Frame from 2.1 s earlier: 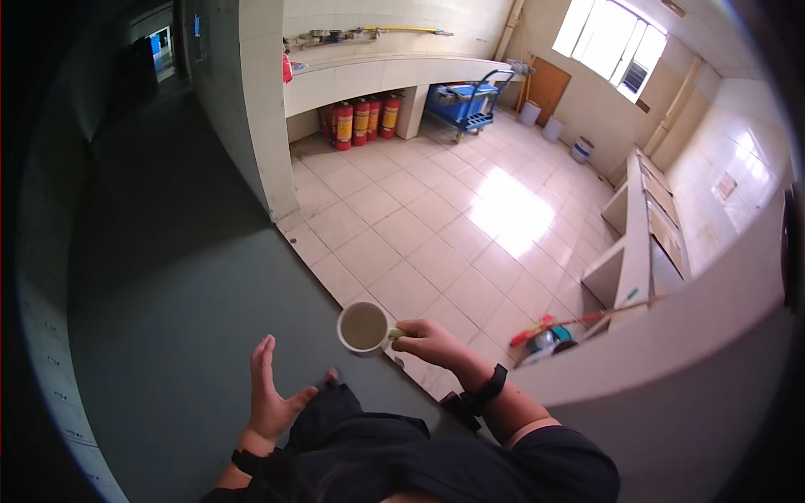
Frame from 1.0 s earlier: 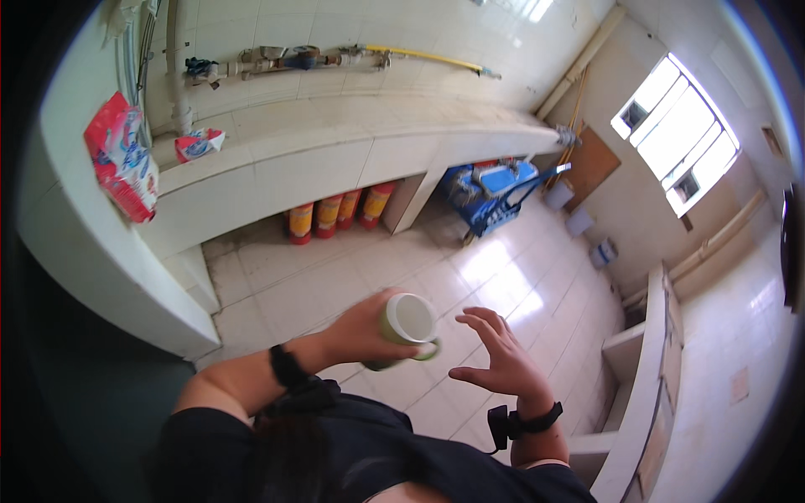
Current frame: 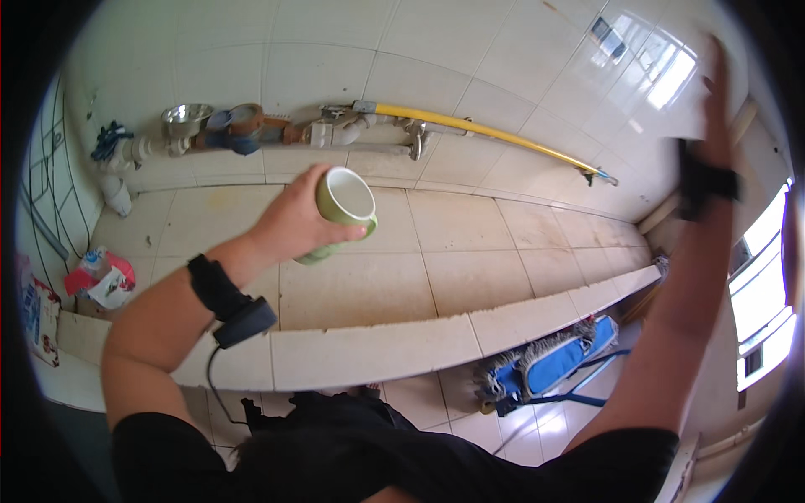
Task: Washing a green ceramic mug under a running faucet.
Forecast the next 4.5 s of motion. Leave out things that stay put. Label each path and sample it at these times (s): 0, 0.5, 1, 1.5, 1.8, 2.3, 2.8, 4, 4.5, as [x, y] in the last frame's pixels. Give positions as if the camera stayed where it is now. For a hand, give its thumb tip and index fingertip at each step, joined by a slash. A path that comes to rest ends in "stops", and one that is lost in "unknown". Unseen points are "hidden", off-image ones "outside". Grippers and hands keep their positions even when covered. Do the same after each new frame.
green ceramic mug: [341, 207] [391, 199] [411, 201] [422, 211] [424, 200] [420, 215] [422, 218] [409, 208] [409, 226]
metal faucet lever handle: [418, 127] [424, 120] [435, 126] stops
left hand: [362, 234]/[337, 174] [409, 199]/[387, 184] [429, 193]/[401, 174] [424, 189]/[402, 185] [411, 187]/[409, 188] [422, 214]/[417, 217] [426, 210]/[426, 216] [422, 181]/[417, 189] [412, 198]/[413, 212]
right hand: [661, 91]/[699, 83] [438, 145]/[426, 122] [438, 183]/[452, 153] [433, 190]/[431, 192] [432, 188]/[431, 191] [428, 198]/[428, 199] [431, 195]/[430, 197] [425, 187]/[429, 193] [423, 199]/[427, 206]

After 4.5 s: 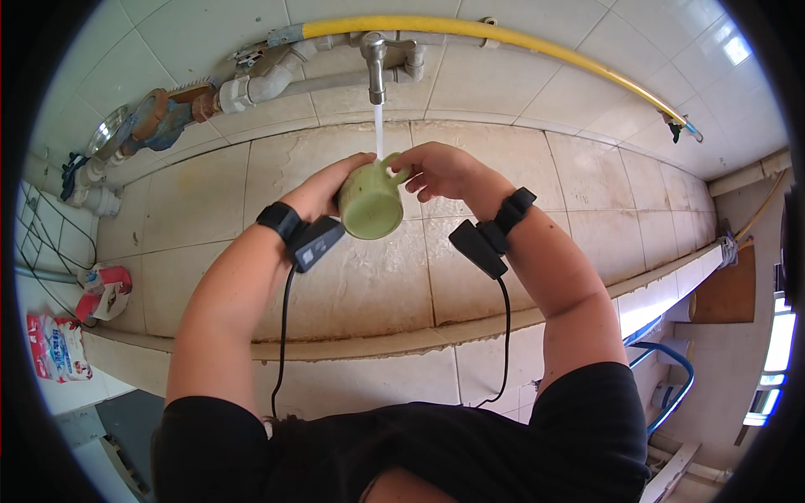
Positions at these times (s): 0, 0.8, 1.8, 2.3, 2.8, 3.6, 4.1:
green ceramic mug: [371, 201] [364, 203] [395, 156] [424, 147] [486, 105] [409, 155] [376, 177]
left hand: [376, 157]/[382, 175] [380, 243]/[360, 151] [383, 199]/[389, 185] [353, 183]/[355, 165] [389, 146]/[386, 143] [390, 164]/[398, 153] [379, 197]/[376, 185]
right hand: [392, 160]/[398, 171] [398, 232]/[398, 237] [417, 169]/[417, 177] [437, 166]/[443, 166] [492, 156]/[499, 160] [432, 152]/[438, 162] [389, 169]/[396, 176]

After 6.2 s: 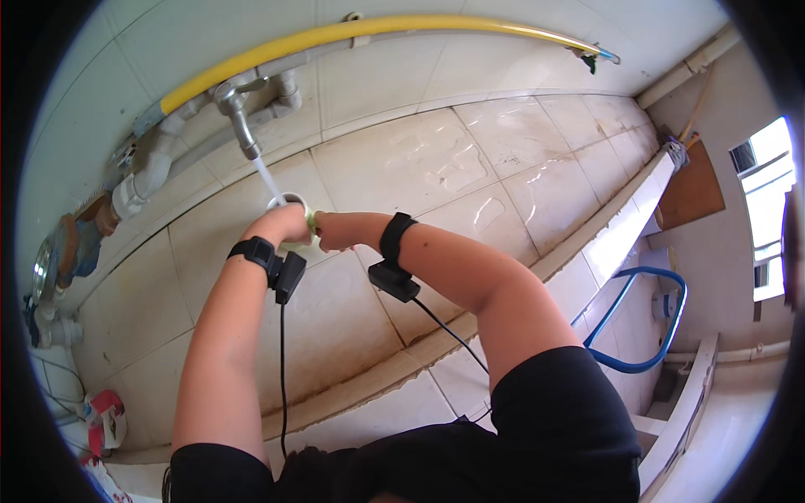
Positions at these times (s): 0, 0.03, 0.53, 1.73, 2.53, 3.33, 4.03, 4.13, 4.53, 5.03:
left hand: [307, 246]/[305, 231] [306, 246]/[304, 231] [304, 242]/[299, 231] [314, 232]/[303, 226] [318, 231]/[304, 227] [313, 239]/[302, 234] stops
right hand: [327, 249]/[322, 234] [326, 248]/[321, 234] [323, 249]/[316, 232] [325, 235]/[320, 225] [324, 232]/[320, 224] [327, 240]/[322, 233] stops

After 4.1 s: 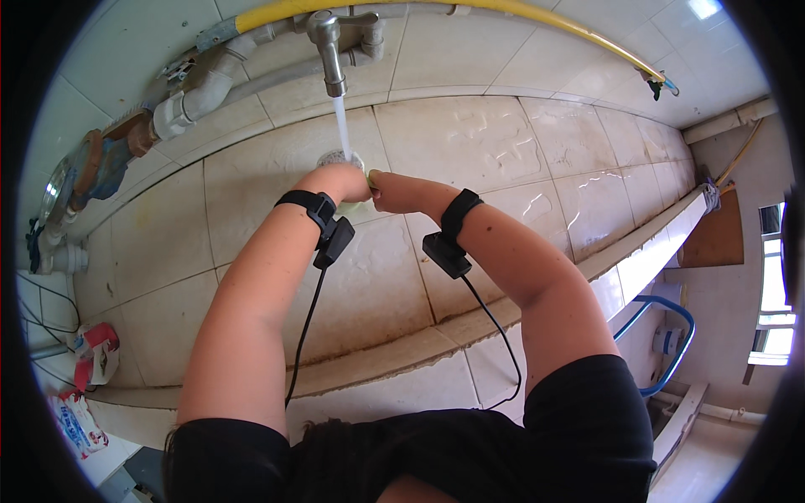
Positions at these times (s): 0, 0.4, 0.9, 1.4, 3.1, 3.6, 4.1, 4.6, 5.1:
left hand: [369, 195]/[356, 189] [367, 202]/[353, 191] [364, 198]/[353, 190] [362, 208]/[348, 193] [359, 203]/[352, 191] [362, 203]/[350, 192] [366, 205]/[351, 192] [323, 168]/[318, 155] [187, 158]/[234, 143]

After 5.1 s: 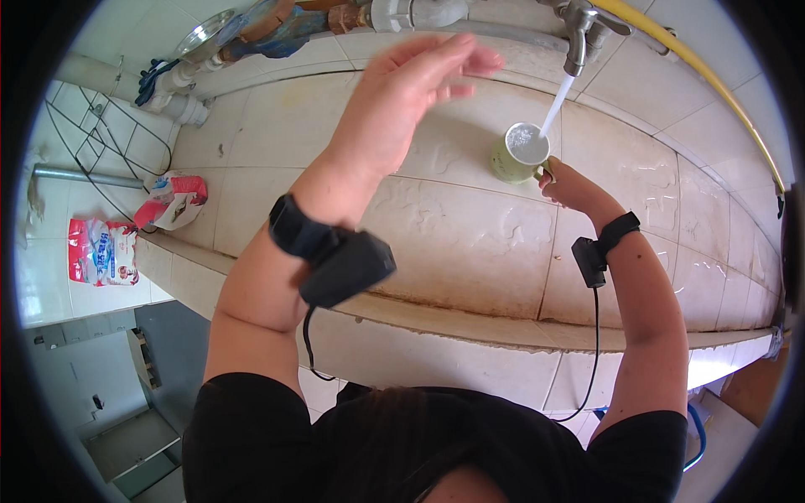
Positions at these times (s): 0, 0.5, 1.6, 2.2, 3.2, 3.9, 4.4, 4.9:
green ceramic mug: [521, 152] [523, 153] [519, 151] [563, 182] [561, 236] [491, 397] [505, 346] [500, 318]
left hand: [461, 46]/[495, 62] [293, 48]/[431, 27] [379, 195]/[371, 172] [334, 228]/[333, 196] [465, 306]/[463, 197] [470, 383]/[473, 374] [459, 332]/[533, 326] [449, 315]/[512, 287]
right hand: [547, 188]/[545, 179] [547, 187]/[550, 180] [522, 161]/[534, 182] [547, 156]/[573, 173] [571, 296]/[616, 285] [525, 467]/[588, 421] [531, 388]/[521, 373] [484, 365]/[463, 318]

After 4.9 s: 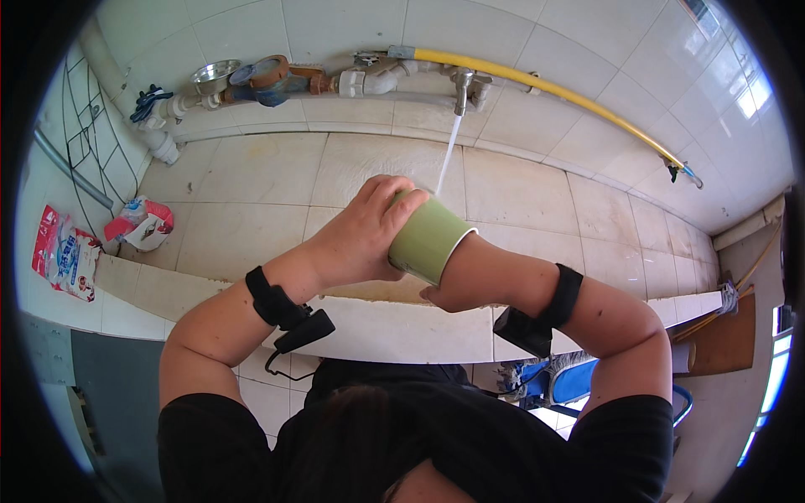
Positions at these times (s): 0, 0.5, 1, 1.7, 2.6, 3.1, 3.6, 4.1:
green ceramic mug: [429, 238] [414, 229] [314, 186] [329, 194] [378, 204] [354, 199] [327, 228] [286, 219]
left hand: [394, 258]/[430, 197] [389, 255]/[407, 188] [320, 214]/[290, 141] [329, 221]/[303, 144] [360, 231]/[365, 169] [312, 176]/[337, 178] [284, 197]/[326, 195] [243, 194]/[283, 168]
right hand: [428, 294]/[405, 262] [423, 281]/[409, 253] [446, 136]/[443, 138] [462, 195]/[450, 184] [383, 251]/[359, 229] [361, 222]/[337, 209] [353, 283]/[310, 257] [303, 283]/[270, 239]

